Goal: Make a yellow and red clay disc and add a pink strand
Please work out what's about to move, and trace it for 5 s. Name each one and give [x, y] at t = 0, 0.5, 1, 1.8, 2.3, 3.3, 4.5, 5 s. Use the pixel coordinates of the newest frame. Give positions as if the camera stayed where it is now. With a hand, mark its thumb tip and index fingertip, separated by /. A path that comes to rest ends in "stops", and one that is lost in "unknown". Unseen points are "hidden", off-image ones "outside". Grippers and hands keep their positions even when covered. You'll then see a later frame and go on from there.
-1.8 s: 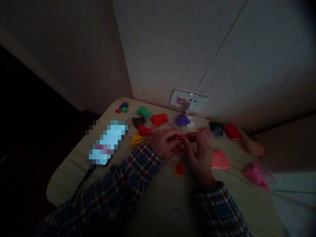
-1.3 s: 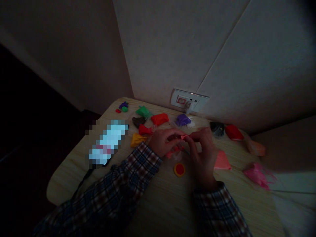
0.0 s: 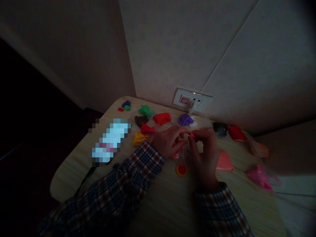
small pink clay piece: [191, 135] [190, 133] [190, 138] [185, 137] [185, 137] hidden [288, 14] [260, 24]
right hand: [190, 138]/[192, 135] [191, 137]/[188, 128] [191, 138]/[186, 139] [186, 141]/[180, 142] [186, 146]/[177, 135] unknown

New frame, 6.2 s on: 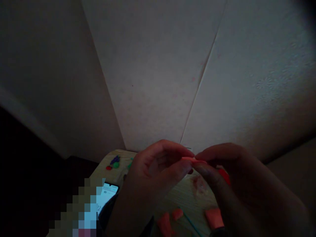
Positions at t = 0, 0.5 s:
left hand: [194, 159]/[195, 159] [191, 162]/[183, 171]
right hand: [198, 165]/[195, 166] [195, 169]/[190, 173]

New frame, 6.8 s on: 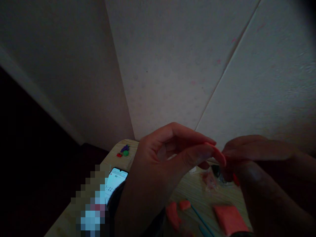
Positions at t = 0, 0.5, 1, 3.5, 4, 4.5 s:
small pink clay piece: [218, 154] [223, 151] [221, 157] [218, 151] [206, 148] [196, 145]
left hand: [221, 144]/[212, 151] [225, 146]/[221, 148] [242, 150]/[218, 148] [236, 148]/[229, 167] [241, 140]/[224, 164] [215, 145]/[222, 152]
right hand: [233, 167]/[224, 163] [215, 160]/[222, 147] [215, 164]/[209, 164] [217, 161]/[219, 155] [211, 156]/[207, 155] [227, 156]/[222, 139]

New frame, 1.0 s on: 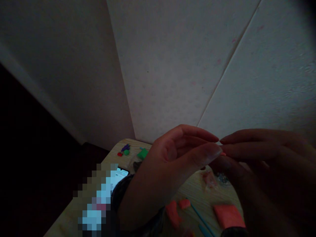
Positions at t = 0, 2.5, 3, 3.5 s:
small pink clay piece: [223, 154] [219, 148] [208, 145] [198, 143]
left hand: [243, 146]/[219, 145] [238, 144]/[230, 163] [242, 136]/[225, 160] [216, 142]/[224, 149]
right hand: [217, 161]/[211, 161] [218, 158]/[221, 153] [212, 153]/[209, 152] [228, 154]/[223, 137]

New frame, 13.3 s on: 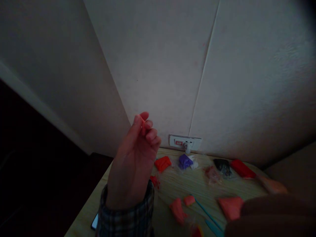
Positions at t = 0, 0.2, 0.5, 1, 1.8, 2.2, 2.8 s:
small pink clay piece: [143, 122] [148, 120] [180, 145] [178, 164] [178, 160] [179, 162] [180, 163]
left hand: [138, 118]/[145, 115] [150, 118]/[155, 114] [191, 150]/[188, 140] [183, 169]/[182, 160] [180, 161]/[178, 160] [182, 165]/[179, 162] [181, 164]/[177, 163]

